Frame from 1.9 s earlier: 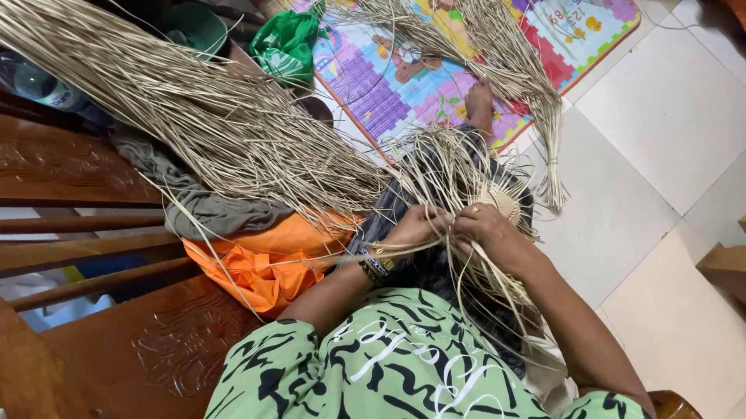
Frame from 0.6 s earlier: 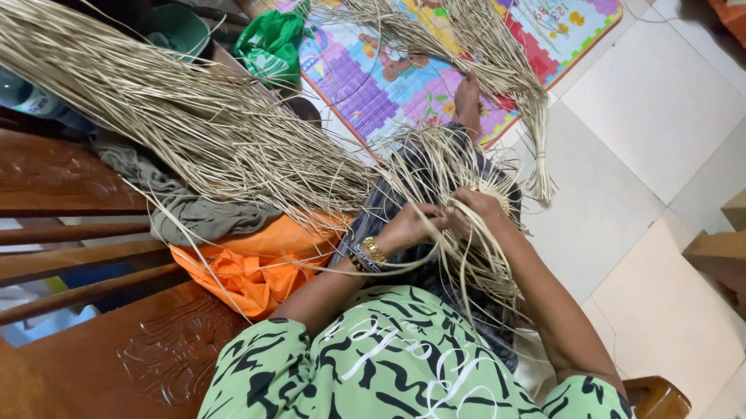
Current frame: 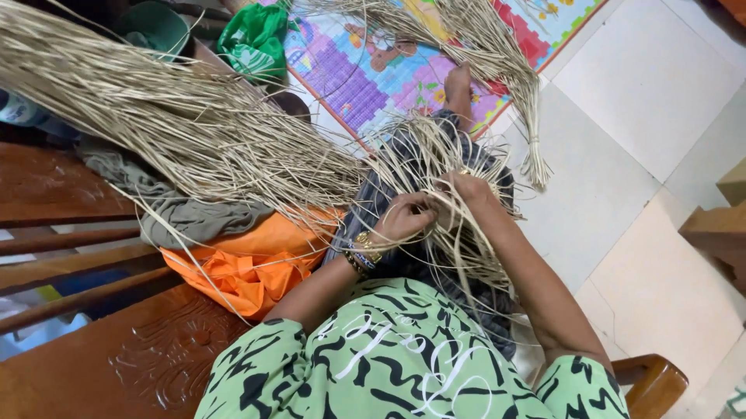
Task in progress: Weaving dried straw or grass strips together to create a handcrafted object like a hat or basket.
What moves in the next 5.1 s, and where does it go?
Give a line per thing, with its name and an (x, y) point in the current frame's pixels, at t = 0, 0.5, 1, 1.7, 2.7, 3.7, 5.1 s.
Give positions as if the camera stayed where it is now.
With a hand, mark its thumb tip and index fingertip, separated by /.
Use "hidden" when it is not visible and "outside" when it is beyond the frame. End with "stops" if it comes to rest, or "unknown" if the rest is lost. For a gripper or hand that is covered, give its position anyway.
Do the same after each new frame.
left hand: (444, 222)/(444, 215) (441, 218)/(444, 211) (442, 210)/(443, 215) (448, 210)/(445, 219) (458, 232)/(454, 227) (430, 197)/(437, 197) (452, 185)/(442, 204)
right hand: (437, 203)/(437, 196) (442, 203)/(438, 205) (445, 221)/(443, 219) (449, 227)/(443, 222) (435, 202)/(443, 191) (437, 231)/(437, 225) (456, 223)/(446, 237)

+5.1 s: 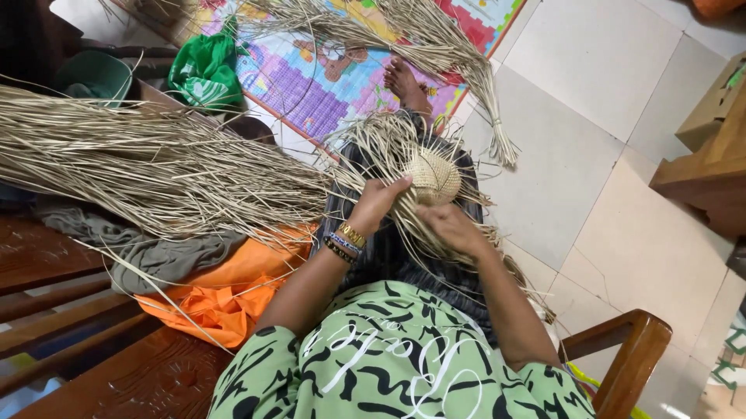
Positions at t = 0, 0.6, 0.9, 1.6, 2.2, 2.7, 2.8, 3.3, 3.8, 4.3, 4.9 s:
partly woven straw basket with loose strands: (430, 183) (420, 190) (423, 188) (429, 181) (426, 179) (416, 179) (417, 184) (418, 184) (424, 186) (412, 185) (413, 184)
left hand: (414, 181)/(408, 200) (395, 204)/(391, 202) (408, 208)/(401, 196) (391, 214)/(383, 224) (388, 183)/(388, 199) (383, 195)/(384, 199) (387, 197)/(389, 199) (385, 201)/(386, 201) (380, 198)/(380, 199) (388, 197)/(387, 199) (396, 193)/(395, 197)
right hand: (424, 217)/(419, 232) (417, 217)/(414, 214) (409, 204)/(399, 194) (346, 237)/(347, 226) (414, 198)/(413, 215) (431, 185)/(423, 170) (417, 197)/(410, 174) (415, 170)/(409, 133) (392, 197)/(389, 187) (406, 155)/(405, 157) (389, 187)/(392, 185)

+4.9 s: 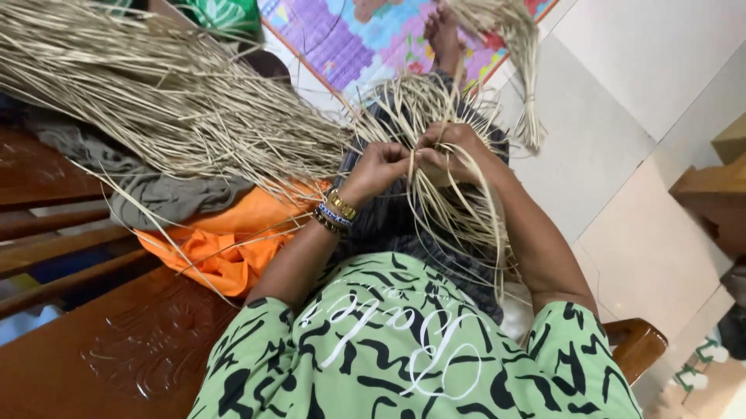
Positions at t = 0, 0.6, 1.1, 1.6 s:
partly woven straw basket with loose strands: (443, 158) (455, 171) (456, 174) (443, 162)
right hand: (416, 158)/(419, 156) (431, 173)/(433, 171) (431, 179)/(436, 176) (415, 162)/(414, 155)

